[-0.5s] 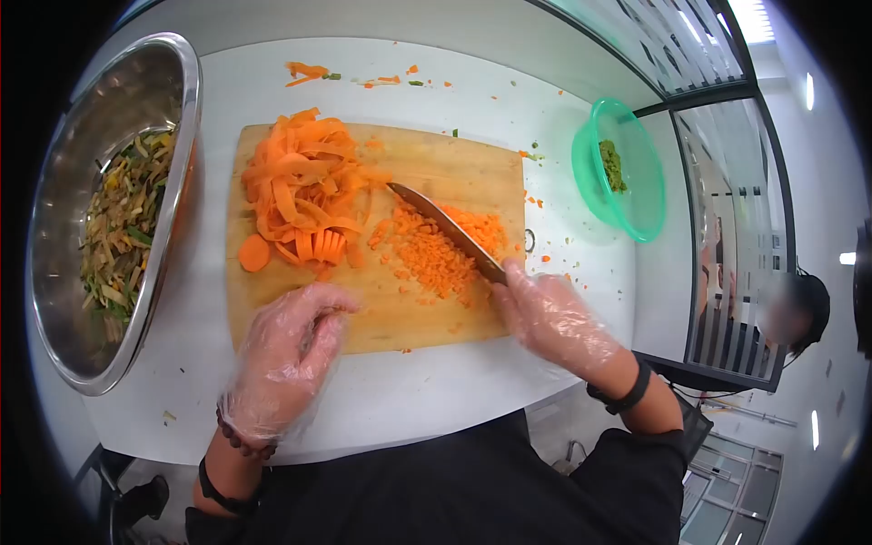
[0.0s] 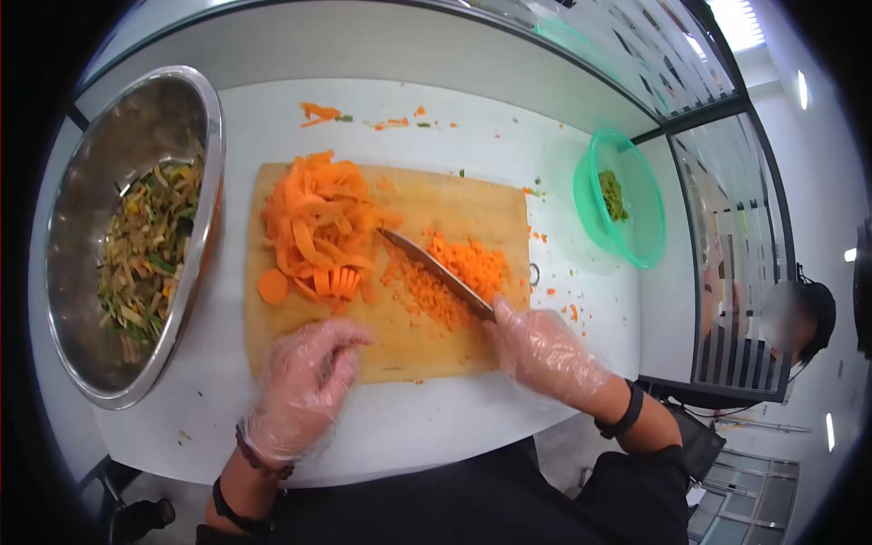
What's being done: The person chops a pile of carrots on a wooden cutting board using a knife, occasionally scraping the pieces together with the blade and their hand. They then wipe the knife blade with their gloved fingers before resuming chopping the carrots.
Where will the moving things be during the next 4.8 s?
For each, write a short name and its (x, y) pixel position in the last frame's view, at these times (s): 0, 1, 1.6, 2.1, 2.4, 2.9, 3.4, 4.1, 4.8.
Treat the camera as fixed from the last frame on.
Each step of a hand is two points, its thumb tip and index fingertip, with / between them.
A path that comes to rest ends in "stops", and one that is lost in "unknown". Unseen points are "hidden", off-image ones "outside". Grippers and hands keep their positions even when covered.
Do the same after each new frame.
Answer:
kitchen knife: (440, 272) (459, 258) (459, 260) (462, 255) (454, 257) (462, 254) (477, 249) (451, 247) (488, 232)
right hand: (493, 332)/(503, 320) (502, 321)/(514, 305) (505, 320)/(518, 306) (503, 322)/(514, 295) (499, 318)/(507, 297) (503, 319)/(513, 297) (517, 310)/(525, 283) (497, 313)/(502, 279) (527, 296)/(539, 283)

